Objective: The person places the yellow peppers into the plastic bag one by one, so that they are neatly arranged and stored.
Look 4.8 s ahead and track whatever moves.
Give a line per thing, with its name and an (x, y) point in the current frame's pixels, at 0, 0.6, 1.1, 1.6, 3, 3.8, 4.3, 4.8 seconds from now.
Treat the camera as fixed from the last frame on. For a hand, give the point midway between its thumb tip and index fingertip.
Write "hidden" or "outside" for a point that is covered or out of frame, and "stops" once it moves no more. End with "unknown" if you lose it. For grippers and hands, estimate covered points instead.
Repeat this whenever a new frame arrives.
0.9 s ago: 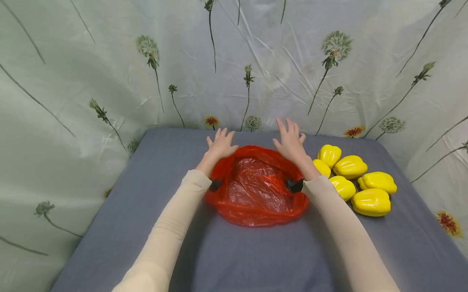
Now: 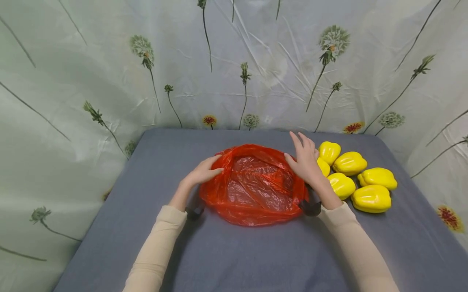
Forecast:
yellow bell pepper: (341, 186) (341, 186) (341, 186) (334, 186) (327, 183) (296, 166) (275, 163) (257, 165)
left hand: (220, 162) (220, 174) (219, 176) (220, 179) stops
right hand: (287, 143) (315, 153) (333, 167) (333, 181) (329, 183) (296, 168) (277, 162) (259, 165)

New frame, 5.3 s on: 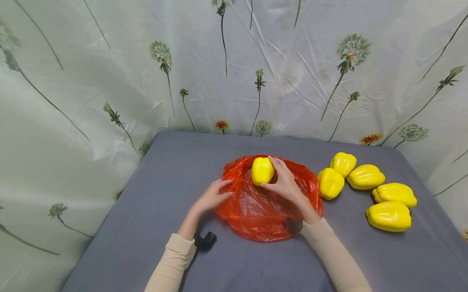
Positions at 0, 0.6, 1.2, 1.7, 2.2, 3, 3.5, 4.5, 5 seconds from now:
yellow bell pepper: (263, 171) (253, 171) stops
right hand: (262, 171) (253, 170) (255, 171) (267, 174) (296, 169) (332, 168) (337, 171) (329, 182) (330, 178)

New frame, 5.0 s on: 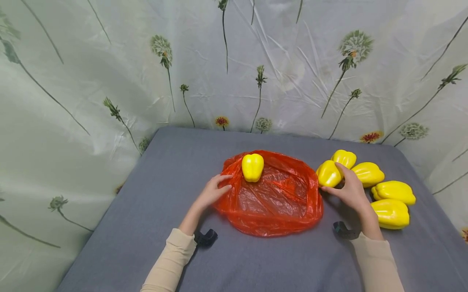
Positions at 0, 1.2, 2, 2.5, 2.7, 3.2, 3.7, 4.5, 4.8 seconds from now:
yellow bell pepper: (329, 174) (331, 165) (310, 168) (294, 176) (290, 178) (278, 185) (265, 191) (251, 193) (248, 193)
right hand: (330, 176) (333, 167) (311, 171) (294, 179) (289, 182) (277, 188) (263, 193) (248, 195) (245, 195)

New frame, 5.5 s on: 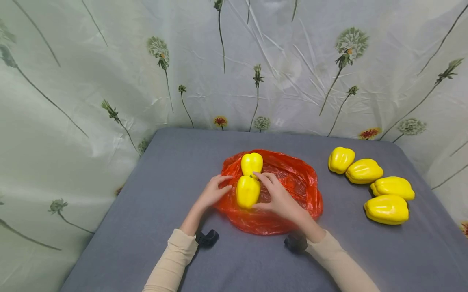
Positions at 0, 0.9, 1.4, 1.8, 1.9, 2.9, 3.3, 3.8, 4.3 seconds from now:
right hand: (251, 191) (287, 178) (309, 172) (325, 167) (327, 166) (337, 158) (338, 160) (338, 161) (336, 163)

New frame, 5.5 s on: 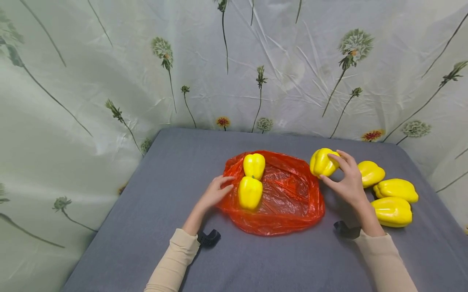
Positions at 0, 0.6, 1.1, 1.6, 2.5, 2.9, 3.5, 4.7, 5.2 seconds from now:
yellow bell pepper: (324, 163) (312, 164) (299, 169) (286, 172) (277, 174) stops
right hand: (326, 169) (313, 170) (301, 174) (285, 178) (275, 178) (274, 175) (274, 174) (300, 177) (323, 176)

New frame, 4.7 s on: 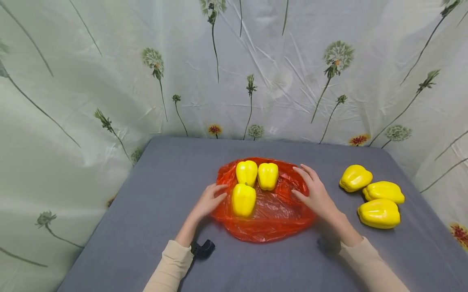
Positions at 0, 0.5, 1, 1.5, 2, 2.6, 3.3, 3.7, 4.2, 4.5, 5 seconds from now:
yellow bell pepper: (355, 178) (355, 178) (355, 178) (354, 178) (354, 177) (353, 179) (347, 179) (343, 179) (339, 181) (334, 183) (327, 185)
right hand: (293, 182) (315, 180) (338, 176) (349, 174) (350, 176) (348, 180) (342, 181) (340, 182) (334, 185) (329, 188) (322, 191)

